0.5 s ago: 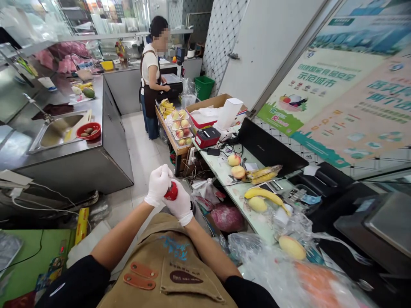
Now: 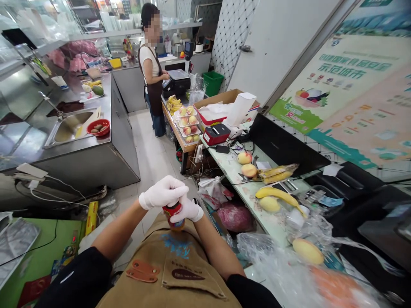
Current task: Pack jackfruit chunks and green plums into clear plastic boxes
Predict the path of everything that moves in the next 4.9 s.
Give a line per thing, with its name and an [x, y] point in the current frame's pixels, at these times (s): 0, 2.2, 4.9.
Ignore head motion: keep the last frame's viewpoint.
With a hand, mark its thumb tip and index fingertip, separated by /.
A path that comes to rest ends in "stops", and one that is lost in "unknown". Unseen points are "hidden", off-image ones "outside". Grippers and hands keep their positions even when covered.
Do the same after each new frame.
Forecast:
iced tea bottle with red label: [174, 214] hidden [113, 106]

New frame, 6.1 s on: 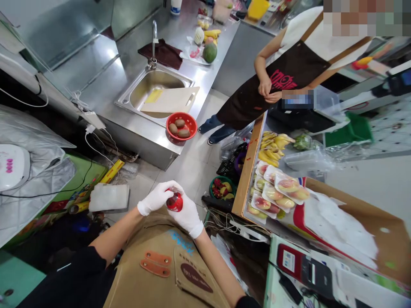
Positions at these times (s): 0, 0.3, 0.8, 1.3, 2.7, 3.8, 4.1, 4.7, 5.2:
iced tea bottle with red label: [175, 203] [219, 207] [295, 165] [232, 107] [219, 63] stops
clear plastic box: hidden hidden hidden hidden [234, 25] [234, 25] [242, 27] [239, 33] [240, 34]
left hand: [177, 190]/[182, 190] [210, 193]/[226, 197] [292, 162]/[255, 167] [223, 99]/[226, 102] [229, 24]/[226, 25] [237, 36]/[239, 35] [241, 35]/[244, 36] [241, 37]/[239, 43] [243, 35]/[239, 42]

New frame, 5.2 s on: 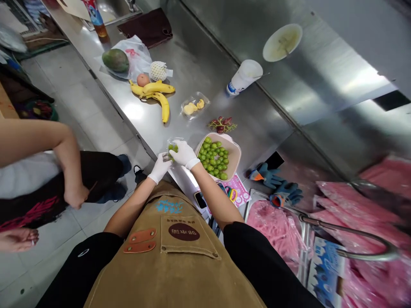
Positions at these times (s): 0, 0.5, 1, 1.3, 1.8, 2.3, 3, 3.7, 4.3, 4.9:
clear plastic box: [175, 149] [175, 151] [176, 151] [175, 151] [173, 147] [172, 148] [168, 150] [171, 156] [171, 155] [168, 155]
left hand: [174, 161]/[168, 153] [171, 163]/[166, 155] [171, 162]/[167, 155] [171, 161]/[166, 155] [170, 156]/[165, 151] [176, 161]/[167, 150] [172, 165]/[164, 150] [172, 168]/[167, 155] [167, 153]/[169, 150] [166, 148]/[164, 150]
right hand: [171, 151]/[172, 144] [198, 166]/[199, 146] [194, 164]/[194, 152] [198, 169]/[194, 153] [200, 166]/[195, 160] [201, 149]/[203, 145] [194, 148]/[188, 139] [198, 160]/[202, 149] [201, 154]/[203, 153] [202, 160]/[203, 155]

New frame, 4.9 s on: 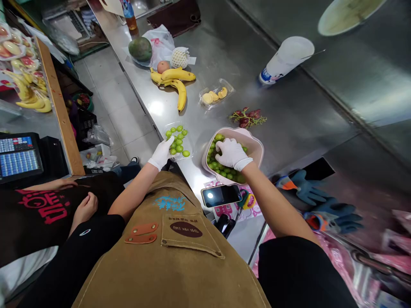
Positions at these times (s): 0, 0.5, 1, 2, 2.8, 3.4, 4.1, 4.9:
clear plastic box: [178, 142] [180, 144] [186, 147] [184, 146] [182, 144] [185, 147] [185, 150] [182, 151]
left hand: [176, 134]/[176, 138] [179, 139]/[179, 142] [185, 140]/[186, 143] [182, 147]/[181, 140] [181, 159]/[179, 136] [185, 153]/[181, 137] [184, 153]/[181, 140] [184, 155]/[176, 141]
right hand: [217, 154]/[218, 150] [222, 157]/[223, 152] [201, 149]/[203, 148] [220, 152]/[222, 143] [222, 147]/[222, 145] [217, 153]/[215, 149] [215, 164]/[216, 161] [192, 150]/[197, 141]

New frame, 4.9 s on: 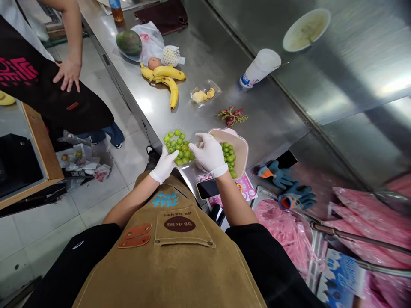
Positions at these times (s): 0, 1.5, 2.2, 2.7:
clear plastic box: [178, 147] [166, 146] [142, 141] [109, 133]
left hand: [181, 150]/[171, 137] [169, 149]/[156, 134] [146, 145]/[137, 135] [100, 127]/[106, 126]
right hand: [188, 146]/[191, 137] [169, 153]/[172, 141] [187, 148]/[187, 140] [222, 150]/[222, 147]

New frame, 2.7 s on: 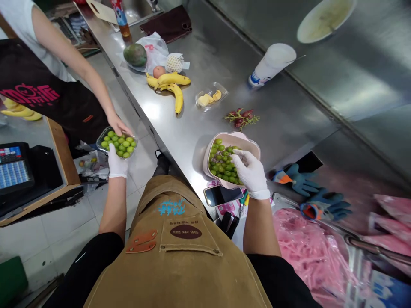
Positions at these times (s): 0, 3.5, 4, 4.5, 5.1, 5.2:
stack of clear plastic boxes: hidden hidden outside [190, 109] [209, 115] [209, 114]

